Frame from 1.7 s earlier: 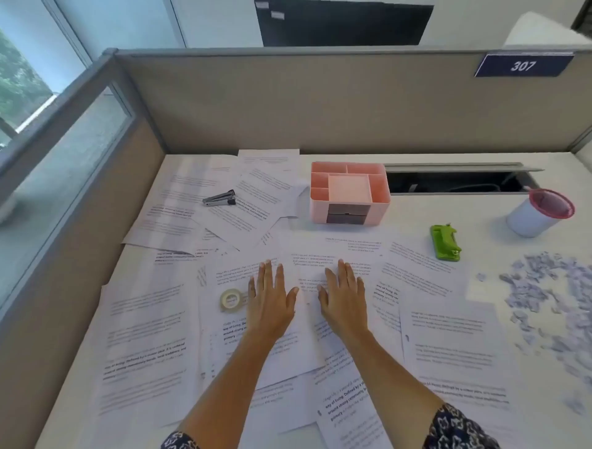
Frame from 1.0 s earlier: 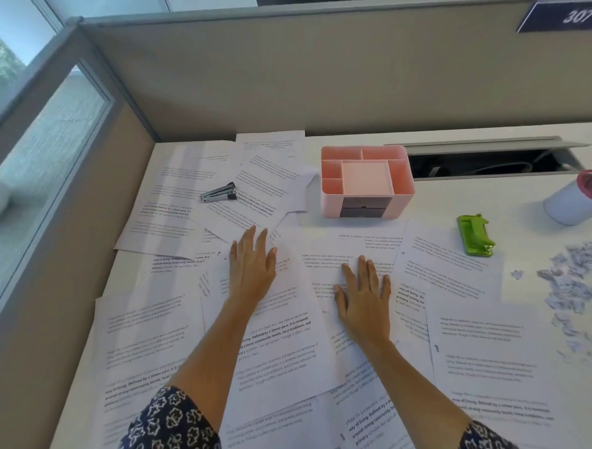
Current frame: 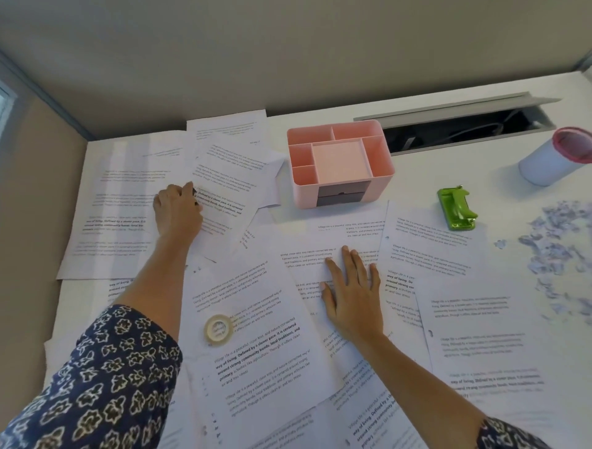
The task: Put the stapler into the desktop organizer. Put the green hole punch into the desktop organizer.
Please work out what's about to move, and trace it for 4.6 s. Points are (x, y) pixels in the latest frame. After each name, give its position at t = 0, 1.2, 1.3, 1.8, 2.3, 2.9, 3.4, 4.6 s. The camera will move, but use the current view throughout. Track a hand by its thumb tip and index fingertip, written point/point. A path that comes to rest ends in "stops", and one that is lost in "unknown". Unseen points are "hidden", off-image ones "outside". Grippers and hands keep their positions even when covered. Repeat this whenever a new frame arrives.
small black and silver stapler: (191, 193) (301, 160) (307, 163) (301, 172) stops
left hand: (193, 206)/(184, 185) (307, 172)/(291, 148) (312, 173)/(296, 149) (306, 181)/(294, 157) (304, 181)/(292, 158) (310, 268)/(302, 244) (331, 268)/(323, 244) (365, 269)/(353, 242)
right hand: (328, 285)/(334, 260) (328, 284)/(334, 259) (328, 284)/(334, 260) (328, 284)/(333, 259) (327, 284)/(334, 259) (329, 283)/(333, 259) (364, 269)/(363, 246) (457, 196)/(471, 199)

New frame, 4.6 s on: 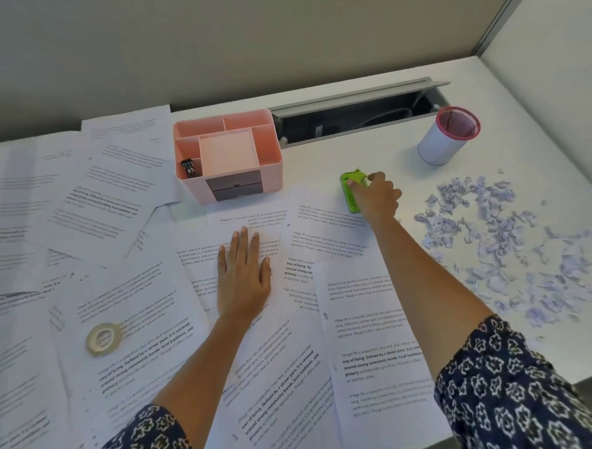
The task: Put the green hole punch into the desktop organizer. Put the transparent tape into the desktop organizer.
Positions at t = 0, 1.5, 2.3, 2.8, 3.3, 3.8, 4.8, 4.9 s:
green hole punch: (354, 189) (319, 147) (269, 135) (265, 149) stops
roll of transparent tape: (104, 338) (104, 338) (104, 338) (104, 338) (104, 338) (104, 338) (96, 348) (99, 348)
left hand: (262, 260)/(251, 234) (262, 260)/(250, 234) (261, 259)/(249, 234) (261, 260)/(249, 234) (262, 259)/(249, 234) (262, 260)/(250, 236) (121, 353)/(97, 329) (114, 354)/(95, 328)
right hand: (351, 180)/(368, 182) (297, 136)/(325, 115) (264, 121)/(281, 102) (262, 148)/(268, 131) (286, 205)/(289, 187) (281, 254)/(289, 229) stops

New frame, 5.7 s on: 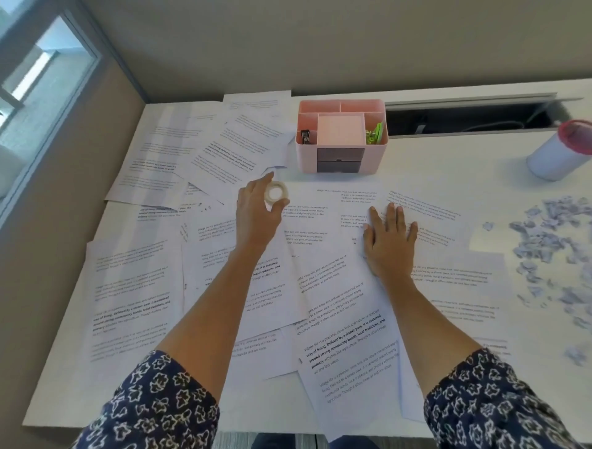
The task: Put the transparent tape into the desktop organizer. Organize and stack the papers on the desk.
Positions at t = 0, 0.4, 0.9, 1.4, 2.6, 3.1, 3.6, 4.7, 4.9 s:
roll of transparent tape: (276, 193) (323, 149) (345, 131) (342, 134) stops
stack of printed papers: (460, 324) (460, 324) (460, 324) (460, 324) (460, 324) (452, 339) (423, 326) (372, 328) (377, 321)
left hand: (286, 201)/(270, 175) (329, 158)/(322, 130) (348, 136)/(349, 115) (347, 137)/(339, 108) (336, 292)/(326, 262) (357, 317)/(340, 271) (371, 282)/(371, 245) (334, 309)/(314, 270) (334, 305)/(310, 264)
right hand: (371, 227)/(377, 210) (372, 227)/(377, 210) (371, 227)/(377, 210) (371, 226)/(377, 210) (444, 276)/(458, 260) (427, 303)/(464, 287) (420, 293)/(446, 269) (399, 307)/(426, 293) (406, 301)/(431, 288)

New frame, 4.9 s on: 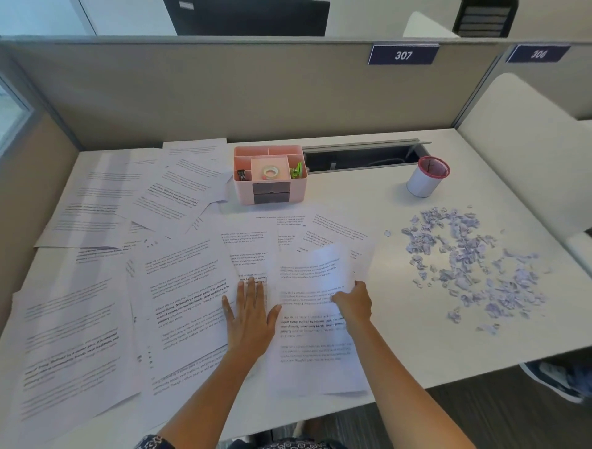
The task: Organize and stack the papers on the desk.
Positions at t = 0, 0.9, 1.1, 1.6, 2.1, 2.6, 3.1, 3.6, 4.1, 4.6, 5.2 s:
stack of printed papers: (316, 319) (322, 281) (319, 275) (311, 282) (292, 281) (295, 278) (325, 283) (325, 271) (340, 220) (342, 222) (337, 217)
left hand: (277, 306)/(255, 279) (285, 274)/(278, 254) (282, 270)/(277, 252) (261, 267)/(254, 250) (249, 276)/(243, 260) (250, 273)/(243, 259) (252, 271)/(242, 259) (288, 253)/(277, 239) (297, 214)/(301, 202) (302, 214)/(305, 199) (287, 227)/(292, 221)
right hand: (335, 297)/(354, 285) (344, 267)/(367, 263) (340, 261)/(362, 255) (338, 261)/(338, 262) (311, 252)/(316, 246) (312, 254)/(318, 249) (349, 264)/(349, 259) (357, 263)/(352, 253) (377, 223)/(375, 208) (388, 219)/(383, 201) (381, 232)/(380, 226)

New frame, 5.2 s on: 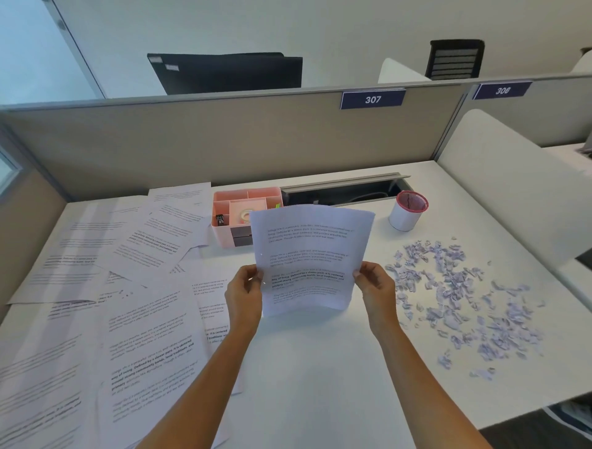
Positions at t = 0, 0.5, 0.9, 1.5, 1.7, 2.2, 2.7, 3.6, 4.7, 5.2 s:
stack of printed papers: (309, 261) (317, 286) (319, 320) (325, 328) stops
stack of printed papers: (155, 356) (155, 356) (155, 356) (155, 356) (155, 356) (155, 356) (159, 358) (202, 364) (221, 342) (214, 311)
left hand: (258, 274)/(263, 268) (269, 287)/(266, 280) (276, 318)/(273, 314) (261, 326)/(262, 321) (229, 325)/(231, 319) (133, 374)/(126, 361) (158, 392)/(139, 365) (142, 397)/(122, 372) (172, 350)/(161, 334) (162, 310)/(160, 292)
right hand: (355, 274)/(354, 268) (361, 279)/(359, 269) (357, 304)/(355, 295) (359, 301)/(368, 297) (337, 293)/(343, 289) (227, 334)/(251, 325) (187, 366)/(227, 345) (239, 339)/(262, 326) (246, 357)/(250, 338) (243, 310)/(244, 290)

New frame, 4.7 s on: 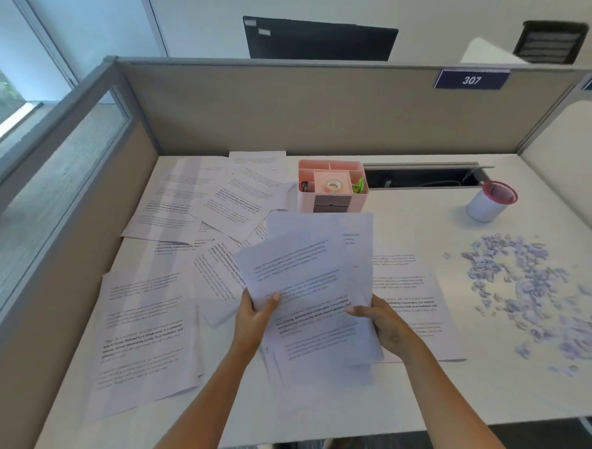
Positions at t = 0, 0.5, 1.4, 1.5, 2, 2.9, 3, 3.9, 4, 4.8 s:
stack of printed papers: (313, 296) (312, 267) (302, 240) (302, 240) (302, 237) (355, 246) (376, 259) (412, 297) (408, 296) (406, 298)
left hand: (278, 294)/(262, 280) (275, 257)/(273, 242) (252, 234)/(253, 219) (250, 236)/(251, 223) (255, 260)/(264, 245) (306, 253)/(307, 246) (323, 260)/(324, 254) (360, 294)/(361, 290) (359, 294)/(362, 290) (354, 291)/(345, 282)
right hand: (345, 311)/(341, 297) (344, 269)/(344, 252) (347, 237)/(344, 213) (347, 243)/(346, 223) (341, 261)/(333, 250) (405, 260)/(400, 243) (423, 270)/(415, 251) (452, 302)/(443, 290) (448, 300)/(439, 287) (449, 293)/(448, 286)

